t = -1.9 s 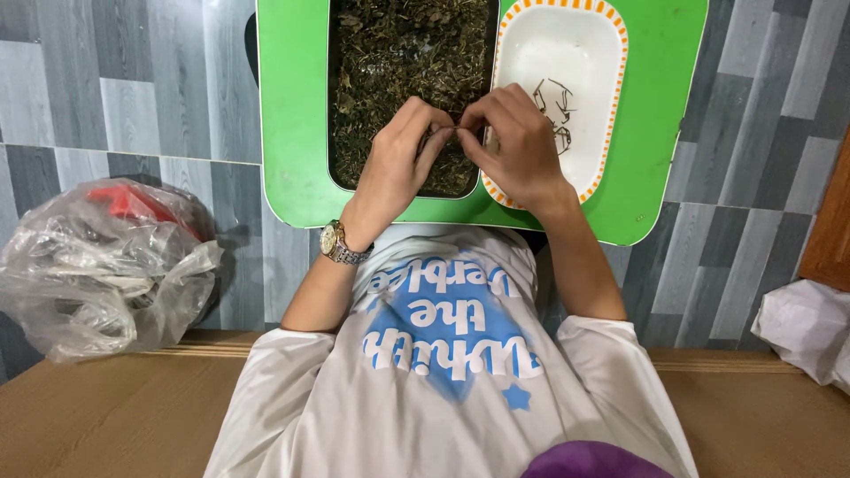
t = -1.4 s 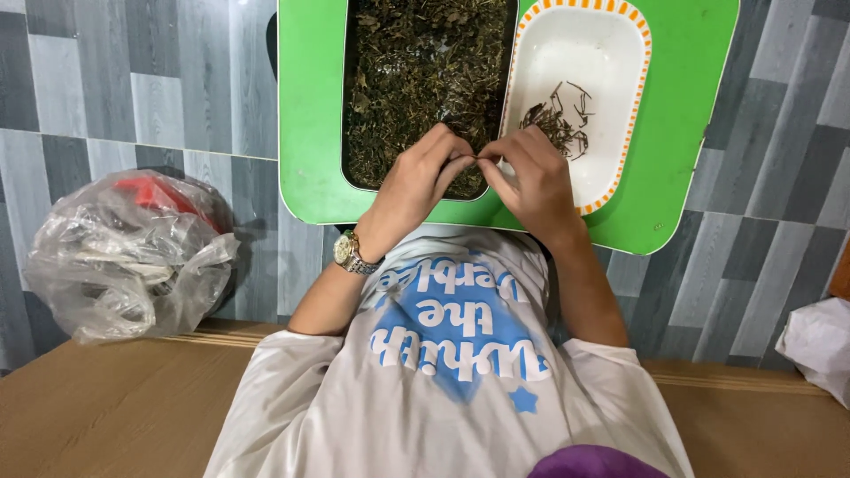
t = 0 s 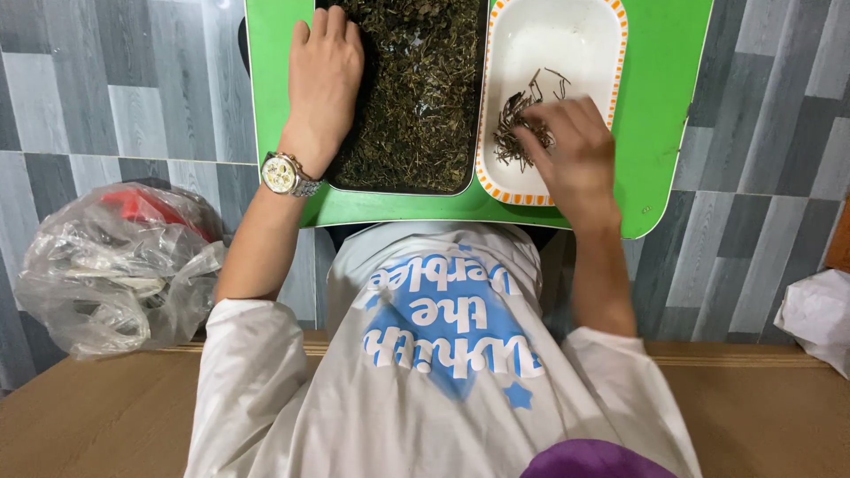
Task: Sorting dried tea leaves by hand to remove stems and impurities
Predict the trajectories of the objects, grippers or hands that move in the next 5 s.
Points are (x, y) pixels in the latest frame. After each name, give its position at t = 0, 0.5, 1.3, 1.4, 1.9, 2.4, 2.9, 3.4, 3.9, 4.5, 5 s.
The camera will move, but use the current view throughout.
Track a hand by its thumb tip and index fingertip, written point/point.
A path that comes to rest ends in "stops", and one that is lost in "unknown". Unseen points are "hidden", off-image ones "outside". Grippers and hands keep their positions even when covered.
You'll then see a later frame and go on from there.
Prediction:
small dried tea stem: hidden hidden (430, 95) (436, 100) (470, 164) (512, 162) hidden hidden hidden hidden hidden
left hand: (344, 47)/(349, 45) (354, 72)/(360, 59) (370, 94)/(361, 88) (373, 99)/(360, 89) (469, 178)/(467, 172) (515, 166)/(507, 160) (440, 92)/(437, 90) (412, 102)/(439, 87) (389, 109)/(425, 91) (450, 84)/(439, 92) (446, 96)/(449, 100)
right hand: (517, 128)/(525, 115) (458, 62)/(447, 71) (427, 96)/(435, 93) (431, 101)/(441, 99) (469, 166)/(470, 157) (512, 163)/(513, 163) (547, 139)/(556, 152) (539, 139)/(543, 146) stops

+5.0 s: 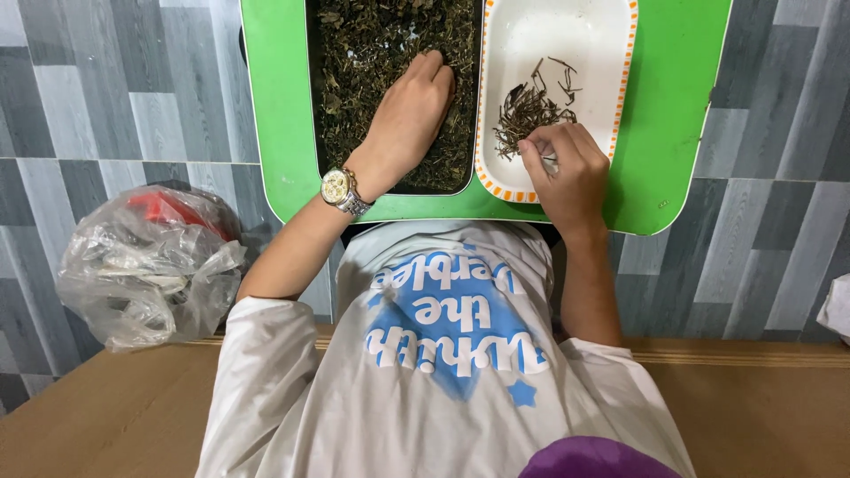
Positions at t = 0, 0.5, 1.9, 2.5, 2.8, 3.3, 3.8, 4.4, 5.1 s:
left hand: (438, 94)/(440, 97) (437, 99)/(431, 99) (401, 92)/(410, 82) (423, 77)/(429, 68) (414, 77)/(416, 67) (412, 56)/(411, 52) (414, 72)/(420, 68) (422, 65)/(418, 72) (412, 88)/(423, 80)
right hand: (529, 137)/(532, 144) (533, 141)/(534, 149) (532, 122)/(527, 119) (535, 121)/(529, 116) (532, 121)/(530, 119) (533, 120)/(528, 119) (532, 122)/(529, 120) (532, 122)/(530, 118) (526, 127)/(528, 121)

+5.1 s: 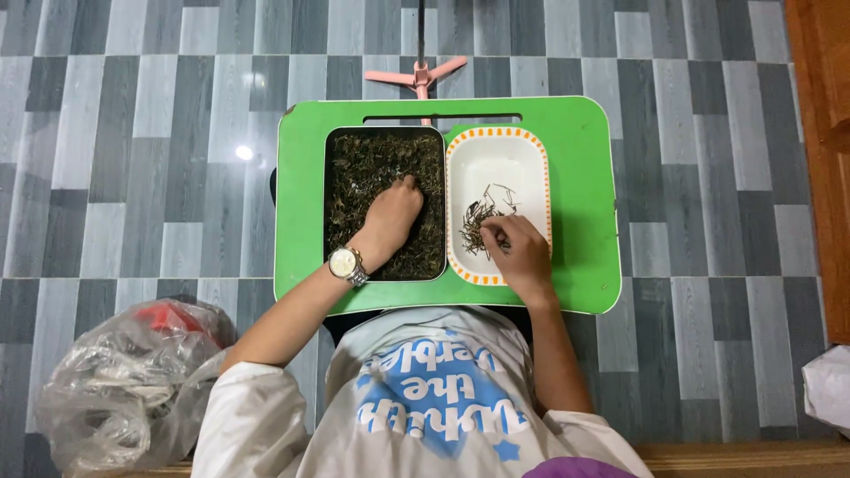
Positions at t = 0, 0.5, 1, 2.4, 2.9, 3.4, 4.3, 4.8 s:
small dried tea stem: hidden hidden hidden (409, 237) (417, 229) (491, 228) hidden hidden
left hand: (400, 210)/(408, 204) (401, 209)/(410, 198) (393, 214)/(405, 189) (409, 243)/(407, 240) (412, 238)/(411, 229) (409, 238)/(407, 233) (418, 241)/(415, 237) (417, 240)/(411, 237)
right hand: (484, 229)/(485, 225) (482, 228)/(485, 225) (483, 230)/(484, 225) (415, 236)/(411, 234) (426, 227)/(422, 226) (491, 225)/(499, 233) (420, 247)/(414, 237) (421, 246)/(422, 243)

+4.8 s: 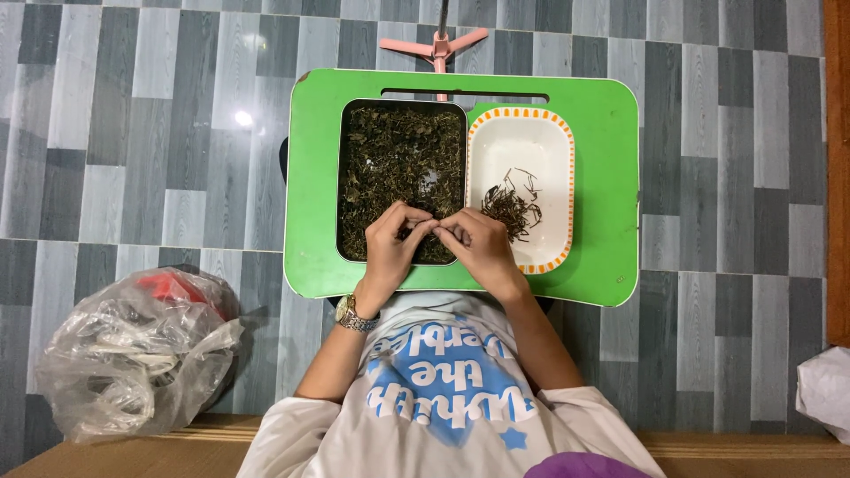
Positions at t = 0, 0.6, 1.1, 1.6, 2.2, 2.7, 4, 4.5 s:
small dried tea stem: (437, 224) (482, 212) hidden hidden hidden hidden hidden hidden
left hand: (436, 222)/(430, 217) (425, 216)/(423, 213) (433, 210)/(433, 216) (495, 225)/(508, 216) (457, 198)/(453, 187) (422, 211)/(436, 190) (427, 209)/(437, 194) (436, 211)/(431, 203)
right hand: (439, 228)/(440, 225) (482, 218)/(482, 214) (519, 210)/(519, 220) (528, 202)/(521, 199) (532, 203)/(525, 200) (520, 205)/(519, 204) stops

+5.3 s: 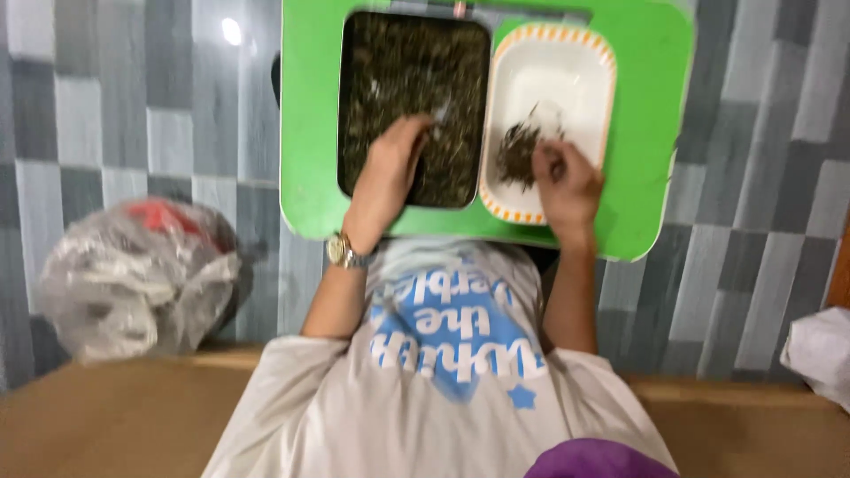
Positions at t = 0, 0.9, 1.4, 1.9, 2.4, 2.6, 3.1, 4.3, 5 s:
left hand: (426, 139)/(438, 122) (409, 137)/(406, 138) (457, 149)/(456, 144) (526, 180)/(531, 178) (418, 187)/(409, 163) (421, 180)/(410, 157) (425, 175)/(418, 151) (436, 146)/(440, 121) (429, 131)/(435, 109)
right hand: (534, 152)/(542, 150) (447, 141)/(449, 135) (519, 154)/(538, 150) (555, 151)/(560, 153) (458, 151)/(466, 138) (453, 150)/(460, 137) (450, 148)/(453, 132) (443, 128)/(451, 117) (443, 123)/(441, 114)

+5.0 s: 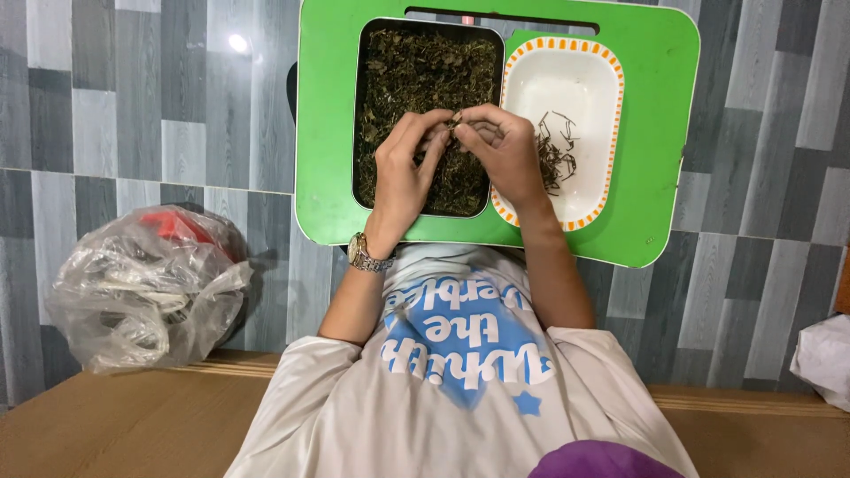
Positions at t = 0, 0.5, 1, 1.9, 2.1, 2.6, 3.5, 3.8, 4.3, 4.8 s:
dried tea leaf with stem: (454, 121) (455, 127) (452, 132) (484, 125) (516, 121) (582, 106) hidden hidden hidden hidden
left hand: (444, 134)/(451, 113) (446, 137)/(453, 126) (447, 139)/(450, 130) (439, 129)/(435, 123) (446, 135)/(441, 125) (445, 137)/(440, 129) (423, 134)/(426, 143) (431, 156)/(432, 155) (426, 157)/(425, 157) (439, 160)/(422, 158)
right hand: (457, 127)/(454, 118) (457, 128)/(454, 126) (456, 134)/(449, 131) (495, 119)/(484, 126) (529, 109)/(515, 116) (583, 109)/(580, 133) (468, 135)/(473, 132) (455, 140)/(459, 132) stops

